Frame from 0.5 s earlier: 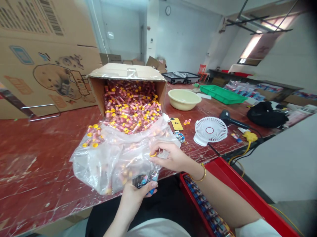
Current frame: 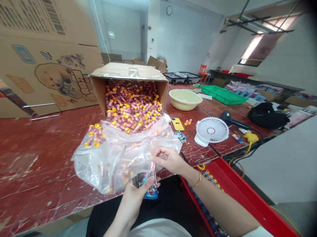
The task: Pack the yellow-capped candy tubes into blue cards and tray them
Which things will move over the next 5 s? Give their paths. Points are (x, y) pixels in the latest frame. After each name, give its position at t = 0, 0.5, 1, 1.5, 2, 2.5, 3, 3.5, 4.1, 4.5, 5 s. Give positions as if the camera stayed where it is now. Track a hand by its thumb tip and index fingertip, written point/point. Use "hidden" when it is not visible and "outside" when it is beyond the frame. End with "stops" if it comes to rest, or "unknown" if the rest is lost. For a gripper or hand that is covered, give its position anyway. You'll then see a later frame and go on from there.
stack of blue cards: (144, 183) (146, 181) (145, 181) (156, 178) (159, 182) (153, 178) (137, 183) (130, 181) (142, 181) (145, 182) (142, 181)
yellow-capped candy tube: (153, 166) (156, 177) (157, 179) (199, 166) (206, 170) (205, 170) hidden hidden hidden hidden hidden
yellow-capped candy tube: hidden hidden hidden hidden hidden hidden hidden (141, 125) (153, 156) (153, 159) (152, 159)
left hand: (156, 176)/(155, 175) (158, 175)/(159, 173) (159, 176)/(159, 173) (164, 172)/(163, 169) (168, 179)/(165, 175) (163, 173)/(162, 174) (144, 176)/(145, 175) (136, 173)/(139, 172) (150, 176)/(150, 174) (153, 177)/(152, 177) (154, 180)/(147, 174)
right hand: (151, 164)/(154, 161) (152, 201)/(156, 173) (154, 198)/(156, 173) (193, 173)/(203, 160) (202, 175)/(211, 170) (202, 175)/(214, 168) (136, 125)/(136, 121) (136, 127)/(140, 124) (153, 162)/(154, 156) (154, 164)/(155, 159) (149, 164)/(153, 158)

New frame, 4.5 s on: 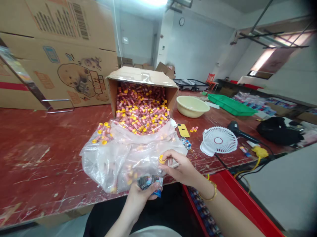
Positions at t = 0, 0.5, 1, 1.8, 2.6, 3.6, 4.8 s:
stack of blue cards: (150, 184) (147, 183) (147, 178) (157, 184) (155, 180) (144, 178) (146, 182)
yellow-capped candy tube: (162, 162) (160, 162) (159, 180) hidden hidden hidden hidden
yellow-capped candy tube: hidden hidden hidden hidden hidden (160, 142) (157, 179)
left hand: (159, 180)/(158, 180) (159, 183)/(152, 177) (157, 169)/(158, 171) (165, 179)/(165, 175) (163, 175)/(162, 177) (150, 175)/(146, 171) (159, 177)/(160, 175)
right hand: (162, 167)/(164, 162) (157, 167)/(161, 161) (153, 199)/(159, 173) unknown

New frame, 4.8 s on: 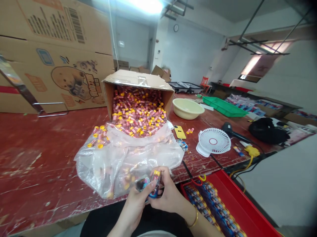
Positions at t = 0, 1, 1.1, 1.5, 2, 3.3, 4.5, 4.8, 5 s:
stack of blue cards: (144, 185) (157, 183) (157, 183) (153, 184) (137, 189) (144, 190) (144, 185) (154, 195) (156, 192)
yellow-capped candy tube: (155, 182) (226, 200) (223, 198) hidden hidden hidden hidden hidden hidden
yellow-capped candy tube: hidden hidden hidden hidden hidden (153, 168) (157, 182) (207, 177) (229, 202)
left hand: (156, 180)/(157, 178) (166, 181)/(162, 175) (166, 181)/(162, 175) (161, 180)/(158, 180) (145, 181)/(145, 182) (156, 184)/(152, 181) (157, 181)/(155, 178) (163, 190)/(162, 185) (166, 189)/(164, 186)
right hand: (149, 200)/(153, 177) (220, 202)/(229, 197) (218, 200)/(227, 196) (203, 182)/(213, 174) (129, 131)/(127, 125) (150, 171)/(154, 165) (150, 200)/(156, 176) (199, 180)/(211, 172) (222, 201)/(233, 198)

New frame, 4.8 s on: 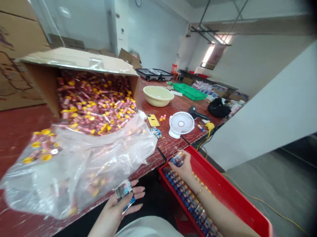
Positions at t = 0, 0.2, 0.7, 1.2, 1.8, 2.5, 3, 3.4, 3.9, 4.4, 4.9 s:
stack of blue cards: (125, 195) (129, 190) (119, 188) (93, 199) (111, 193) (116, 188) (115, 188) (115, 188) (113, 186) (113, 186) (128, 185)
yellow-capped candy tube: (178, 159) (196, 172) hidden hidden hidden hidden hidden hidden hidden hidden hidden
yellow-capped candy tube: hidden hidden hidden hidden (127, 156) (129, 161) (125, 164) (128, 169) (126, 182) (127, 182) (198, 167)
left hand: (134, 187)/(136, 181) (138, 184)/(139, 180) (129, 180)/(128, 180) (102, 186)/(104, 184) (122, 186)/(122, 184) (126, 182)/(125, 181) (129, 185)/(123, 180) (125, 179)/(129, 176) (124, 178)/(128, 176) (129, 180)/(128, 176) (136, 179)/(137, 174)
right hand: (172, 163)/(181, 153) (192, 173)/(199, 167) (180, 163)/(187, 154) (77, 130)/(81, 128) (124, 160)/(133, 150) (126, 167)/(129, 164) (120, 168)/(126, 163) (131, 164)/(134, 164) (122, 204)/(124, 177) (124, 203)/(127, 178) (190, 169)/(198, 164)

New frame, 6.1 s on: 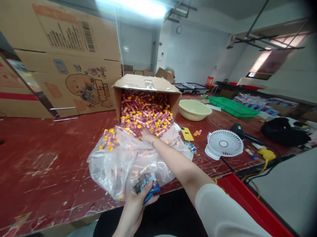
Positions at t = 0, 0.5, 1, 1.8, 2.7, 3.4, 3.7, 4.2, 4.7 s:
stack of blue cards: (147, 185) (152, 190) (163, 193) (160, 192) (159, 190) (164, 196) (166, 190) (160, 191) (144, 190)
yellow-capped candy tube: hidden (149, 133) (179, 164) (171, 174) (172, 188) (205, 186) (254, 222) hidden hidden
left hand: (153, 181)/(151, 177) (159, 185)/(155, 180) (168, 183)/(171, 186) (172, 189)/(170, 190) (172, 185)/(170, 183) (170, 187)/(169, 184) (177, 190)/(172, 183) (169, 184)/(167, 183) (154, 183)/(151, 183)

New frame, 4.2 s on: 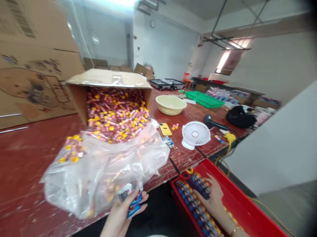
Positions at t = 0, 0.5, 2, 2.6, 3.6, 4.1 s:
stack of blue cards: (131, 198) (109, 204) (118, 203) (119, 202) (116, 199) (115, 198)
yellow-capped candy tube: hidden hidden (132, 190) (133, 191) (220, 203) hidden
left hand: (140, 188)/(139, 187) (119, 192)/(120, 192) (130, 189)/(133, 186) (132, 189)/(135, 186) unknown
right hand: (194, 189)/(202, 179) (109, 136)/(110, 132) (127, 213)/(130, 185) (129, 212)/(132, 185) (214, 207)/(222, 201) (152, 151)/(150, 147)

